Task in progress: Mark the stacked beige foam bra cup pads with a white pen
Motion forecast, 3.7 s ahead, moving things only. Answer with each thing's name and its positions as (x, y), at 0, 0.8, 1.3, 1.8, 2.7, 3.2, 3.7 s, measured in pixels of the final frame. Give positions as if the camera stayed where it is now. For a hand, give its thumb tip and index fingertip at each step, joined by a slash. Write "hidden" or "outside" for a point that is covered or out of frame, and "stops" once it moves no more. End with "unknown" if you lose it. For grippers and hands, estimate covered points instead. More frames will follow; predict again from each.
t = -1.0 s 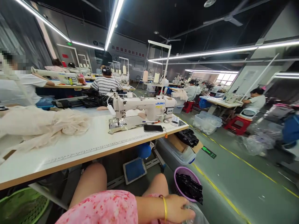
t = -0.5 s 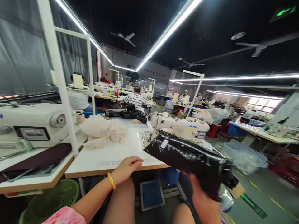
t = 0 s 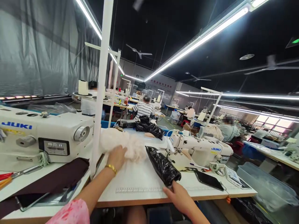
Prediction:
cream lace fabric bundle: (122, 144) (123, 171) (134, 156) (137, 170) (137, 161) (137, 152) (138, 156)
left hand: (125, 156)/(125, 153) (106, 179)/(119, 159) unknown
right hand: (166, 187)/(167, 189) (135, 162)/(129, 161) (147, 134)/(146, 130) (153, 158)/(149, 151) (146, 142)/(144, 146) (142, 151)/(138, 142) unknown

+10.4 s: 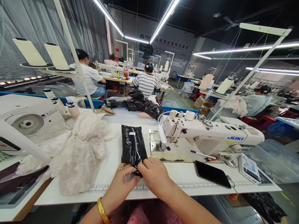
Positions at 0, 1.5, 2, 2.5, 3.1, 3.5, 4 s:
black plastic bag: (134, 148) (136, 143) (130, 129) (138, 157) (127, 156) (141, 139) (144, 95)
left hand: (138, 175)/(140, 178) (135, 99)/(131, 105) (151, 111)/(147, 113) (139, 193)/(137, 141) (126, 141)/(131, 142) (124, 141)/(127, 135) (128, 151)/(124, 133)

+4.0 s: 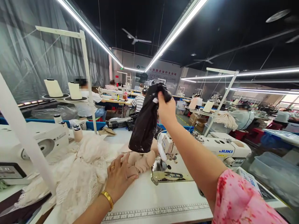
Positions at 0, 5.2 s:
left hand: (132, 172)/(128, 153) (211, 173)/(208, 171)
right hand: (165, 89)/(161, 91) (264, 201)/(256, 197)

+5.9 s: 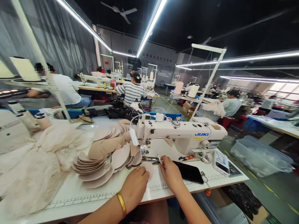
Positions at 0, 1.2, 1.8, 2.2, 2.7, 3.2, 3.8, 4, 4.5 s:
white pen: (159, 159) (164, 171) stops
left hand: (146, 181)/(150, 180) (75, 196)/(85, 187) unknown
right hand: (163, 164)/(160, 162) (107, 184)/(102, 188) (107, 178)/(96, 162) (108, 172)/(95, 162) (105, 170)/(98, 169) (106, 169)/(102, 171) (92, 171)/(90, 176) (97, 169)/(94, 175) (101, 169)/(99, 174)

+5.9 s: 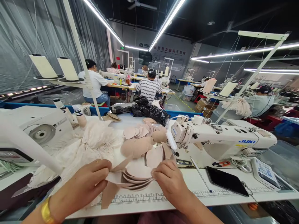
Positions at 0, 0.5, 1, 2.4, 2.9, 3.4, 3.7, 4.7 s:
stack of beige foam pads: (119, 169) (122, 172) (126, 175) stops
stack of beige foam pads: (139, 174) (180, 179) (186, 187) (189, 179) (185, 178) (184, 179) (183, 183) (183, 183)
fanned stack of beige foam pads: (160, 156) (160, 156) (160, 156) (160, 156) (160, 156) (168, 156) (168, 155) (158, 157)
right hand: (157, 172)/(151, 175) (190, 188)/(190, 194) (196, 199)/(194, 202) (190, 181)/(184, 180) (193, 186)/(187, 192) (195, 189)/(187, 191) (196, 187)/(193, 194) (171, 162)/(165, 161)

